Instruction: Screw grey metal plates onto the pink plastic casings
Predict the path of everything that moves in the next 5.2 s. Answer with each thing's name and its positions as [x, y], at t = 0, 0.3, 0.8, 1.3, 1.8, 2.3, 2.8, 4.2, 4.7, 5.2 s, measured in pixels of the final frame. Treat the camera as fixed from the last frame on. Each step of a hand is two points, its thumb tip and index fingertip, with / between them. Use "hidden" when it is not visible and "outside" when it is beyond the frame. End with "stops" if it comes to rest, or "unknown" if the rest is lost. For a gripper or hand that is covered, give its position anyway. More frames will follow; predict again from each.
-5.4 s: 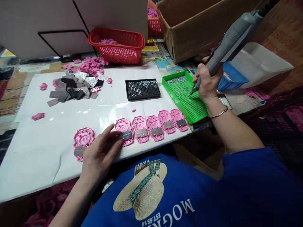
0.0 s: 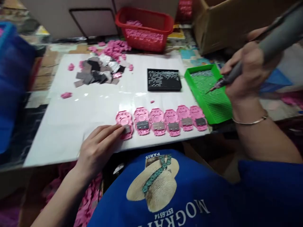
grey electric screwdriver: [263, 52] [292, 31] [290, 38] [288, 35] [288, 36] [290, 35] [292, 30] hidden hidden hidden
left hand: [119, 136]/[130, 126] [120, 134]/[133, 126] [121, 135]/[134, 126] [122, 133]/[134, 126] [123, 133]/[130, 128] [121, 133]/[130, 128] [119, 132]/[128, 127] [119, 135]/[124, 130] [121, 134]/[128, 130] [122, 134]/[129, 130]
right hand: [241, 41]/[242, 33] [247, 50]/[257, 45] [249, 53]/[254, 51] [245, 53]/[255, 49] [248, 54]/[251, 52] [249, 53]/[253, 51] [247, 50]/[251, 48] unknown

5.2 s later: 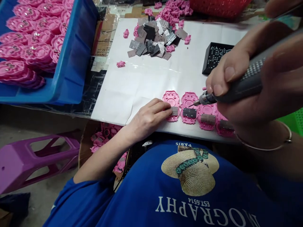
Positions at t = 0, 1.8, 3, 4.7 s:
pink plastic casing: [171, 105] [171, 105] [178, 104] [173, 106]
left hand: [168, 116]/[175, 114] [169, 116]/[174, 114] [167, 113]/[186, 113] [171, 118]/[175, 114]

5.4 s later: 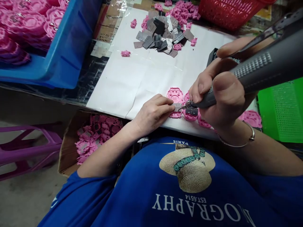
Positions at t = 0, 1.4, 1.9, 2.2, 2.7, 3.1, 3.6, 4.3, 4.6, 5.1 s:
grey electric screwdriver: [253, 73] outside outside outside hidden hidden [249, 72] hidden outside outside
pink plastic casing: [175, 102] [184, 100] [185, 101] [183, 101] [180, 103] [179, 103] [179, 103] [180, 102] [182, 102] [184, 102]
grey metal plate: [177, 108] [184, 107] [184, 106] [183, 107] [180, 109] [178, 109] [178, 109] [180, 107] [182, 107] [183, 107]
left hand: [174, 112]/[176, 110] [173, 113]/[186, 110] [174, 112]/[188, 111] [175, 112]/[182, 110] [174, 112]/[179, 88] [175, 112]/[179, 86] [176, 111]/[181, 91] [175, 111]/[174, 87] [176, 111]/[178, 89] [178, 111]/[179, 89]
right hand: [214, 80]/[229, 55] outside outside outside unknown

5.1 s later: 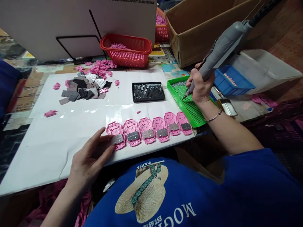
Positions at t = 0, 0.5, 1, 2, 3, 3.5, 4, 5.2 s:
grey electric screwdriver: [216, 55] [218, 52] [47, 125] [68, 125] [62, 131] [59, 135] [72, 130] hidden
pink plastic casing: [116, 135] [115, 136] [110, 140] [109, 140] [106, 142] [106, 142] [115, 133] [117, 132]
grey metal plate: [117, 139] [117, 141] [112, 143] [112, 144] [109, 145] [109, 145] [120, 137] [121, 136]
left hand: [114, 145]/[106, 128] [115, 146]/[106, 126] [112, 148]/[93, 121] [113, 147]/[99, 123] [106, 145]/[107, 138] [104, 145]/[106, 141] [128, 154]/[127, 143] [130, 155]/[129, 143]
right hand: [192, 71]/[197, 65] [199, 53]/[209, 48] [35, 133]/[34, 115] [52, 144]/[65, 128] unknown

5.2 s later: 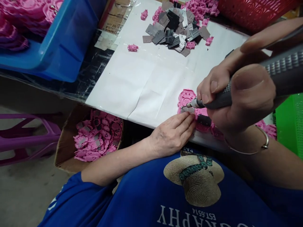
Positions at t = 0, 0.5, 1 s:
left hand: [191, 135]/[198, 124] [192, 134]/[199, 125] [215, 144]/[230, 124]

